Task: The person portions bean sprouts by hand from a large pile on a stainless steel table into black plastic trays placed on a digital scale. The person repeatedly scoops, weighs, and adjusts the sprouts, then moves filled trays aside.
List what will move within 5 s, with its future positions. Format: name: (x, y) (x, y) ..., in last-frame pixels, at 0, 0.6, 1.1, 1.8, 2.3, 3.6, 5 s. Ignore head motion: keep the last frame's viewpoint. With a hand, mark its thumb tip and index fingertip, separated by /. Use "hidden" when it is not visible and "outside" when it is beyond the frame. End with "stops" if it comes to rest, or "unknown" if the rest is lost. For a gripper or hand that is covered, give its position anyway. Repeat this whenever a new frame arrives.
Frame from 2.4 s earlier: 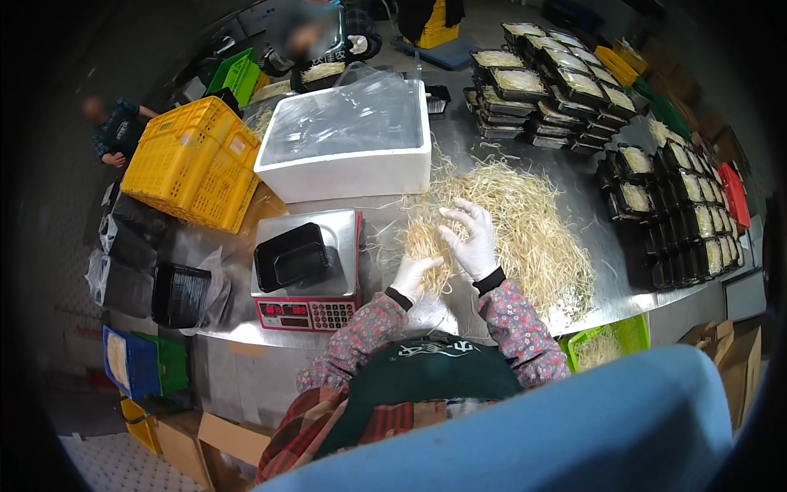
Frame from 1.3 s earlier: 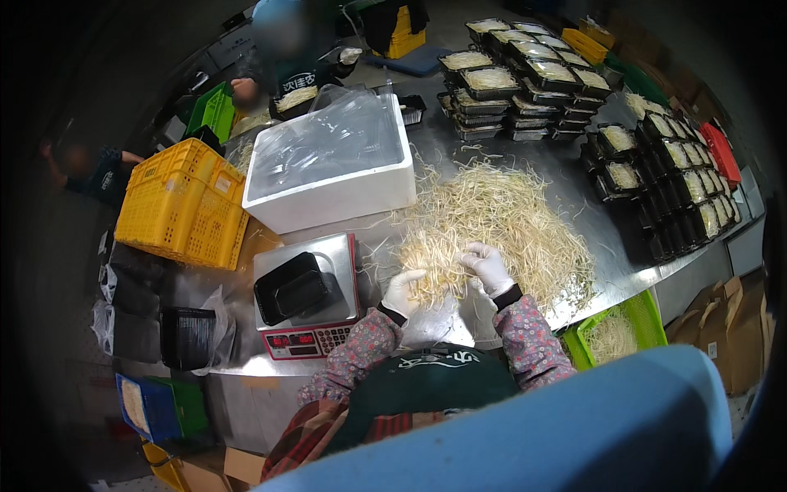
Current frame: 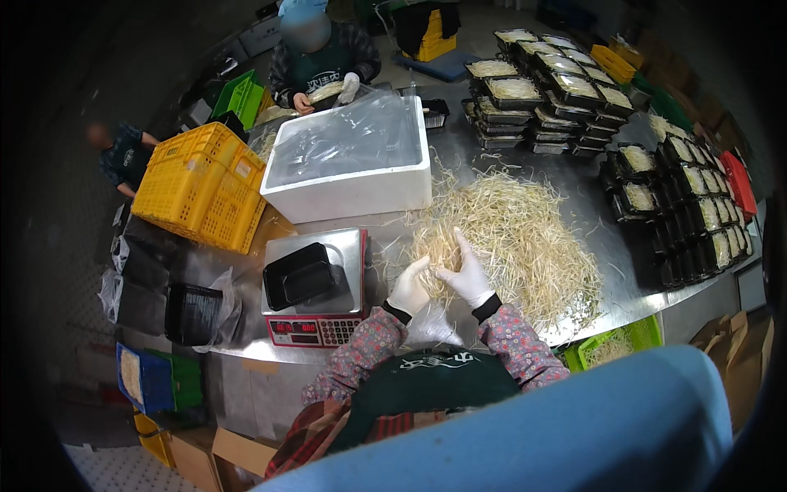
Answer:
small bunch of bean sprouts: (438, 261) (439, 262) (439, 285) (431, 297) (441, 292) (471, 280) (449, 286)
left hand: (424, 258)/(440, 247) (410, 257)/(435, 250) (418, 273)/(437, 269) (416, 280)/(434, 279) (415, 281)/(436, 280) (430, 258)/(432, 241) (427, 241)/(430, 241)
right hand: (437, 268)/(458, 230) (468, 258)/(473, 233) (450, 285)/(465, 259) (437, 287)/(436, 280) (490, 305)/(492, 292) (478, 285)/(464, 269) (449, 307)/(445, 273)

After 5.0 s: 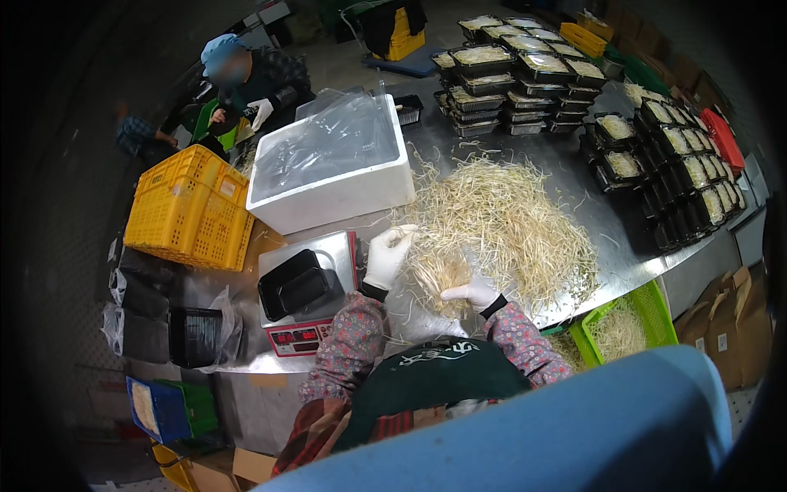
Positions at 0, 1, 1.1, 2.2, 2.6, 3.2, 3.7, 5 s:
small bunch of bean sprouts: (440, 277) (451, 266) (453, 264) (471, 257) (417, 237) (301, 291) (300, 285) (300, 284)
left hand: (412, 235)/(416, 235) (390, 214)/(385, 202) (384, 214)/(374, 202) (466, 317)/(475, 290) (304, 315)/(306, 301) (268, 342)/(260, 332) (288, 309)/(275, 298) (427, 281)/(435, 277)
right hand: (442, 297)/(434, 265) (456, 272)/(444, 260) (459, 267)/(445, 257) (510, 242)/(473, 229) (416, 232)/(397, 227) (300, 273)/(286, 250) (314, 282)/(307, 261) (492, 259)/(501, 231)

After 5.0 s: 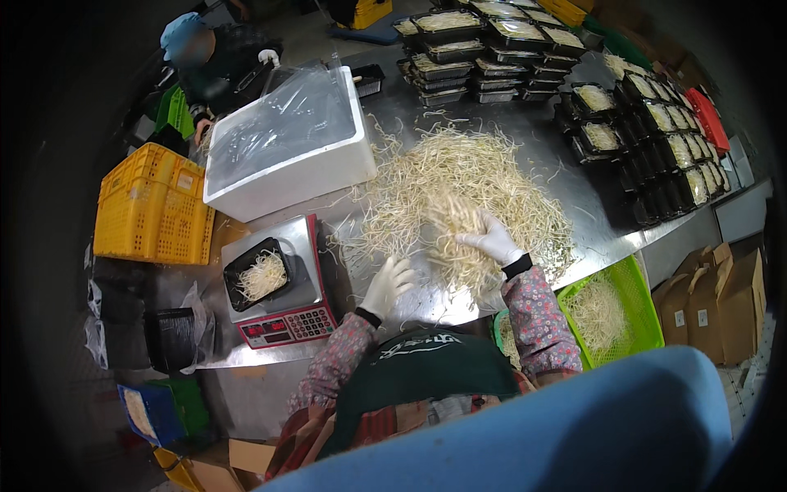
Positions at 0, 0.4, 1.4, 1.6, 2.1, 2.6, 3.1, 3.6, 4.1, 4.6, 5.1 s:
large bunch of bean sprouts: (455, 228) (416, 260) (377, 279) (373, 277) (384, 275) stops
left hand: (391, 263)/(400, 256) (410, 256)/(411, 252) (364, 279)/(361, 268) (363, 279)/(358, 267) (371, 275)/(366, 264) (362, 282)/(358, 270) (362, 285)/(356, 274) (363, 288)/(357, 274) (365, 288)/(358, 274) (366, 287)/(360, 274) (374, 283)/(357, 270)
right hand: (458, 237)/(467, 206) (426, 262)/(433, 243) (407, 275)/(408, 264) (404, 276)/(405, 269) (517, 315)/(518, 307) (450, 282)/(451, 269) (452, 267)/(452, 250) (416, 278)/(417, 271) (413, 272)/(419, 271) (407, 288)/(407, 277) (410, 285)/(412, 280)

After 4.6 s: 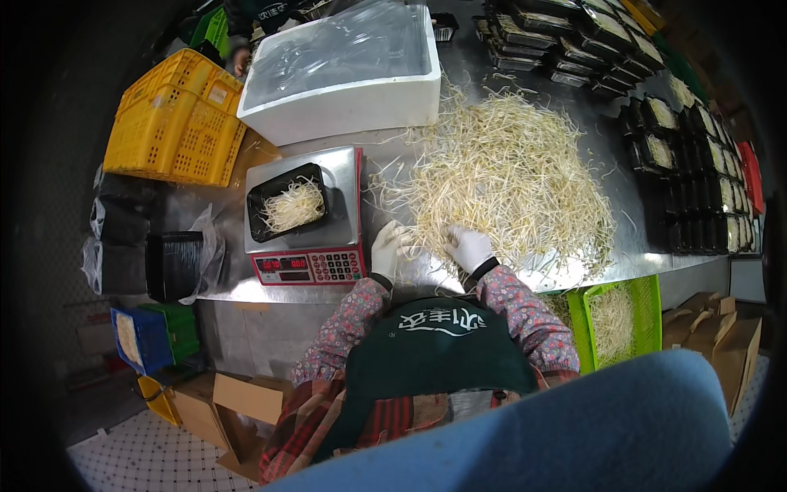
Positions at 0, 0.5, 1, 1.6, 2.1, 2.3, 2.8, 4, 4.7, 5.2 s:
large bunch of bean sprouts: (439, 224) (439, 224) (439, 224) (439, 224) (439, 224) (439, 224) (439, 224) (483, 212) (480, 200) (475, 218)
left hand: (401, 236)/(396, 221) (410, 235)/(393, 216) (412, 244)/(393, 210) (408, 245)/(394, 213) (398, 243)/(390, 220) (395, 245)/(388, 222) (395, 236)/(385, 219) (466, 196)/(454, 184) (459, 205)/(461, 194) (428, 264)/(435, 214)
right hand: (446, 247)/(448, 236) (449, 244)/(452, 239) (454, 249)/(451, 233) (430, 253)/(444, 245) (521, 268)/(523, 270) (562, 328)/(564, 323) (552, 264)/(560, 274) (468, 213)/(488, 197) (476, 199)/(480, 180) (467, 276)/(473, 216)

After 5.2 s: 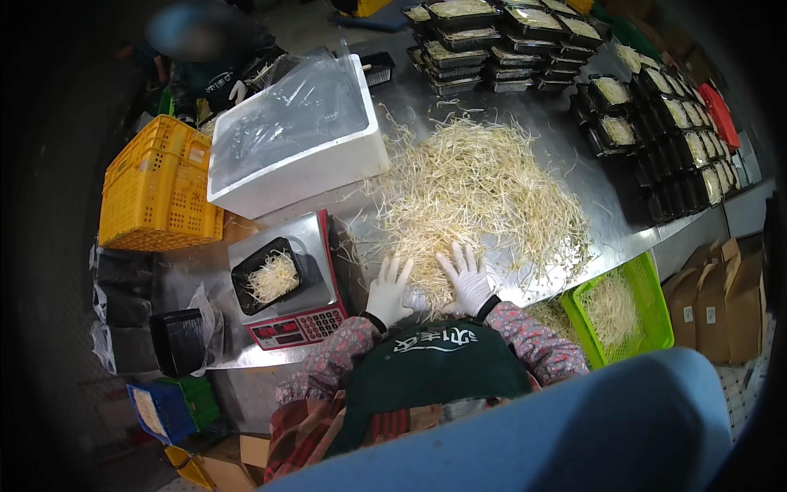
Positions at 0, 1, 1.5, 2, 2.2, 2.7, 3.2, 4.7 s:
large bunch of bean sprouts: (430, 261) (431, 268) (440, 212) (423, 259) (427, 262) (429, 267) (417, 269) (402, 275)
left hand: (410, 304)/(404, 257) (416, 284)/(411, 245) (395, 238)/(400, 224) (398, 280)/(382, 263) (415, 255)/(408, 245) (398, 270)/(400, 262) (384, 279)/(383, 271) (388, 296)/(380, 285)
right hand: (449, 308)/(441, 250) (454, 291)/(436, 248) (488, 206)/(490, 190) (452, 240)/(465, 220) (424, 254)/(437, 234) (479, 246)/(478, 241) (463, 248)/(480, 220) (437, 271)/(436, 245)

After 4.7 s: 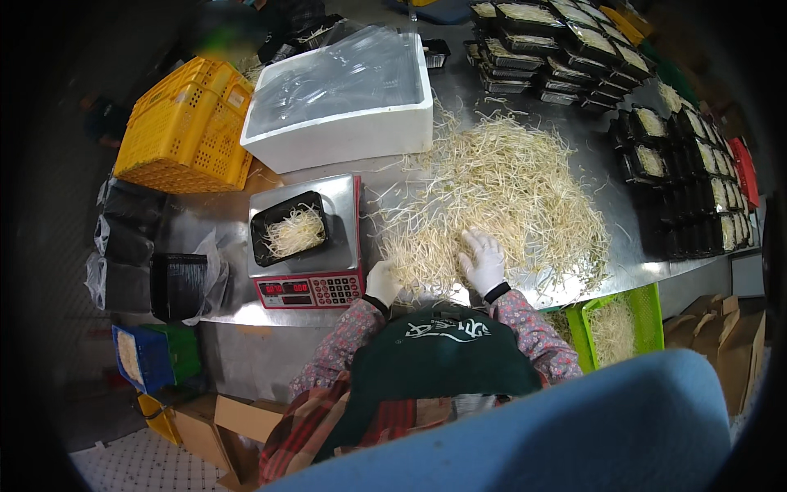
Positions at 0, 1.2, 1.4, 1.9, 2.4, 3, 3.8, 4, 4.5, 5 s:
large bunch of bean sprouts: (427, 256) (436, 255) (452, 251) (452, 251) (451, 235) (430, 213) (456, 246) (460, 238) (471, 240) (452, 242)
left hand: (404, 277)/(398, 264) (409, 276)/(405, 260) (414, 255)/(421, 251) (438, 280)/(437, 271) (432, 256)/(431, 216) (406, 206)/(398, 191) (442, 282)/(450, 231) (445, 262)/(451, 208) (425, 250)/(428, 241) (419, 266)/(405, 237)
right hand: (461, 260)/(466, 234) (478, 246)/(478, 226) (494, 239)/(507, 224) (473, 244)/(483, 213) (466, 264)/(470, 214) (460, 260)/(461, 245) (477, 282)/(480, 219) (476, 258)/(480, 222) (528, 228)/(532, 222) (478, 230)/(481, 196)

